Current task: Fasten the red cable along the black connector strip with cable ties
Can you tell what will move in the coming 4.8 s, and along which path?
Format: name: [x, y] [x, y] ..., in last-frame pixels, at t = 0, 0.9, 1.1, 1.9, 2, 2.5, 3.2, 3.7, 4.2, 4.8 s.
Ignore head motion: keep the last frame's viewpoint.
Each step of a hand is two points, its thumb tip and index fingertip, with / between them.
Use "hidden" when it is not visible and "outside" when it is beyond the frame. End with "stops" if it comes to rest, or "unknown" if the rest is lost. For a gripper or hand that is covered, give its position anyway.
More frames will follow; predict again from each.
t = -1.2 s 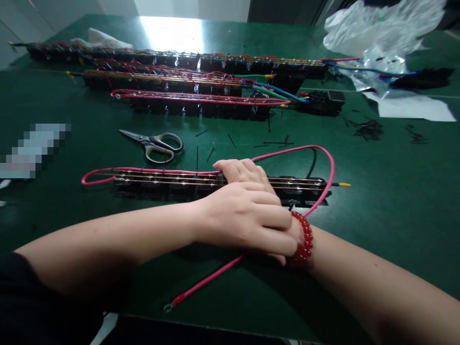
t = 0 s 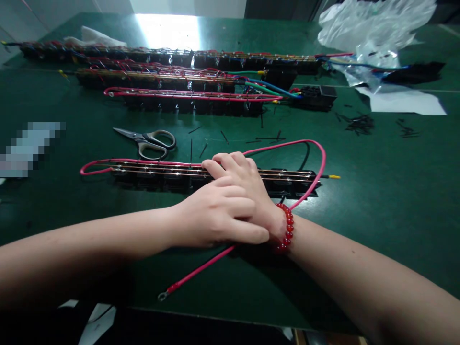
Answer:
black cable tie: hidden [212, 163] [211, 162] [213, 165] [213, 166] [213, 164] [210, 153] [209, 156] [210, 156] [209, 152]
left hand: [256, 228]/[263, 232] [198, 148]/[209, 147] [199, 152]/[210, 156] [203, 176]/[211, 164] [206, 175]/[211, 164] [211, 166]/[212, 164] [212, 153]/[209, 155] [208, 150]/[206, 153] [207, 148]/[207, 150] [207, 153]/[209, 154]
right hand: [208, 180]/[202, 170] [216, 176]/[211, 164] [216, 175]/[209, 166] [216, 172]/[216, 166] [216, 173]/[215, 165] [211, 169]/[215, 166] stops

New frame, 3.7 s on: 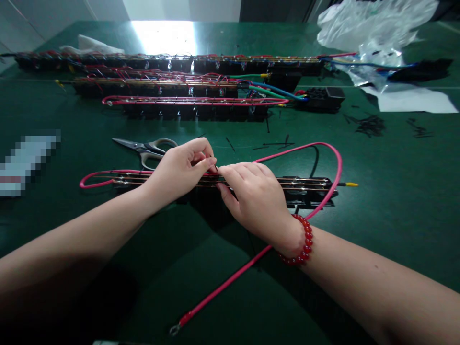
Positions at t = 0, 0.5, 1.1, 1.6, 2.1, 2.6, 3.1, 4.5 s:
left hand: [214, 160]/[212, 164] [213, 159]/[214, 160] [214, 164]/[215, 164] [218, 165]/[218, 168] [215, 167]/[218, 172] [215, 163]/[218, 149] [213, 174]/[223, 172] [154, 139]/[167, 131]

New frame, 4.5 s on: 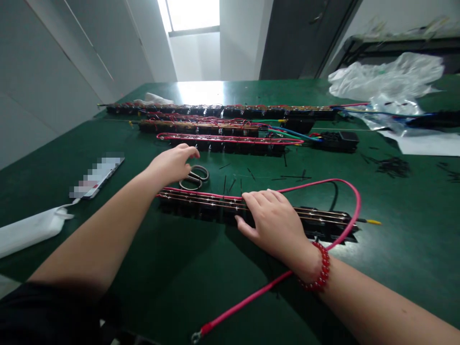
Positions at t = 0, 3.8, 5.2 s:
grey-handled scissors: [193, 176] [289, 201] [252, 188]
red cable with ring terminal: [291, 189] [222, 191] [222, 191]
black connector strip: [246, 213] [226, 207] [224, 209]
left hand: [191, 166]/[201, 160] [246, 229]/[256, 214] [246, 231]/[256, 215]
right hand: [237, 215]/[242, 200] [290, 215]/[321, 223] [245, 202]/[270, 197]

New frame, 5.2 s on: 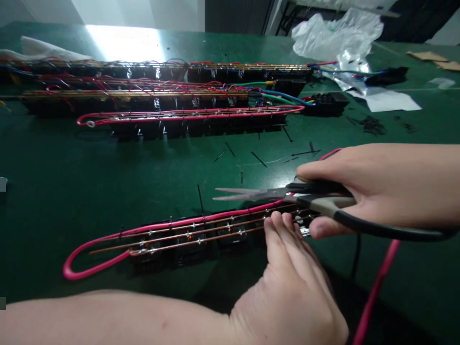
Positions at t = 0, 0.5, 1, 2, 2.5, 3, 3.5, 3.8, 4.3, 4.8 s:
grey-handled scissors: [313, 197] [267, 206] [265, 188] [234, 169] stops
red cable with ring terminal: [277, 203] [277, 203] [277, 203] [355, 174] [353, 172] [348, 172] [348, 171] [349, 171] [346, 171] [344, 172]
black connector strip: [248, 230] [252, 230] [253, 229] [285, 226] stops
black cable tie: hidden hidden hidden [390, 335] [390, 335] [390, 335] [390, 335] [390, 335] outside outside
left hand: [314, 270]/[306, 231] [321, 269]/[310, 238] [325, 269]/[314, 234] [301, 255]/[302, 247] [311, 284]/[305, 284] [340, 335]/[325, 304] [324, 306]/[310, 307] [332, 330]/[321, 321] [312, 295]/[300, 295] [326, 330]/[328, 326]
right hand: [295, 221]/[315, 196] [260, 231]/[285, 218] [261, 198]/[282, 196] [308, 209]/[292, 206] [309, 214]/[294, 210] [312, 214]/[297, 211] [313, 215]/[297, 211] [312, 214]/[298, 212] [304, 225]/[293, 202] [303, 227]/[291, 206]

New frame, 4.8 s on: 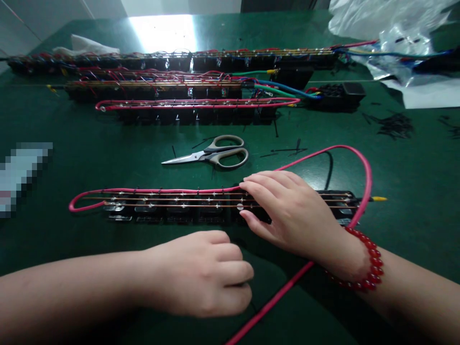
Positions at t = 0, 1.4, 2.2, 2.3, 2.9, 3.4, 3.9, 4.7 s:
red cable with ring terminal: [289, 165] [290, 165] [289, 165] [289, 165] [306, 175] stops
black cable tie: [254, 308] [244, 300] [229, 257] [229, 257] [251, 322] outside outside outside
left hand: [236, 290]/[241, 288] [224, 277]/[219, 287] [203, 247]/[208, 249] [203, 246]/[206, 248] [232, 276]/[234, 266] [241, 324]/[235, 311] [232, 326]/[226, 322] [248, 330]/[250, 335]

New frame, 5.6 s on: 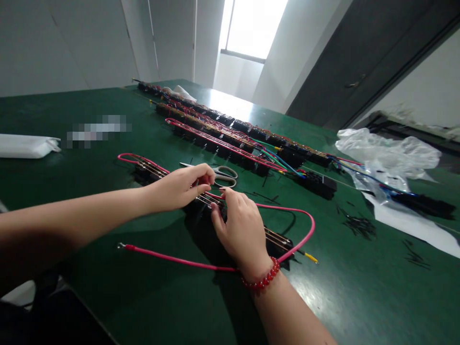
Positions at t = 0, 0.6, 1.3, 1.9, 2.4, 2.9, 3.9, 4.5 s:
red cable with ring terminal: [266, 206] [259, 192] [250, 193] [248, 196] [242, 196] [245, 194] [249, 189] [252, 191]
black cable tie: [218, 185] [226, 194] hidden hidden [218, 201] [216, 199] [223, 198] [226, 199]
left hand: [209, 186]/[211, 185] [218, 190]/[221, 195] [216, 205]/[223, 201] [216, 213]/[221, 201] [208, 213]/[213, 203] [207, 211]/[215, 204] [210, 211]/[225, 198] [210, 208]/[226, 200]
right hand: [215, 203]/[219, 192] [231, 198]/[228, 194] [218, 207]/[216, 209] [219, 207]/[215, 215] [222, 206]/[217, 208] [220, 204]/[217, 209] [226, 200]/[224, 200] [230, 200]/[228, 199]

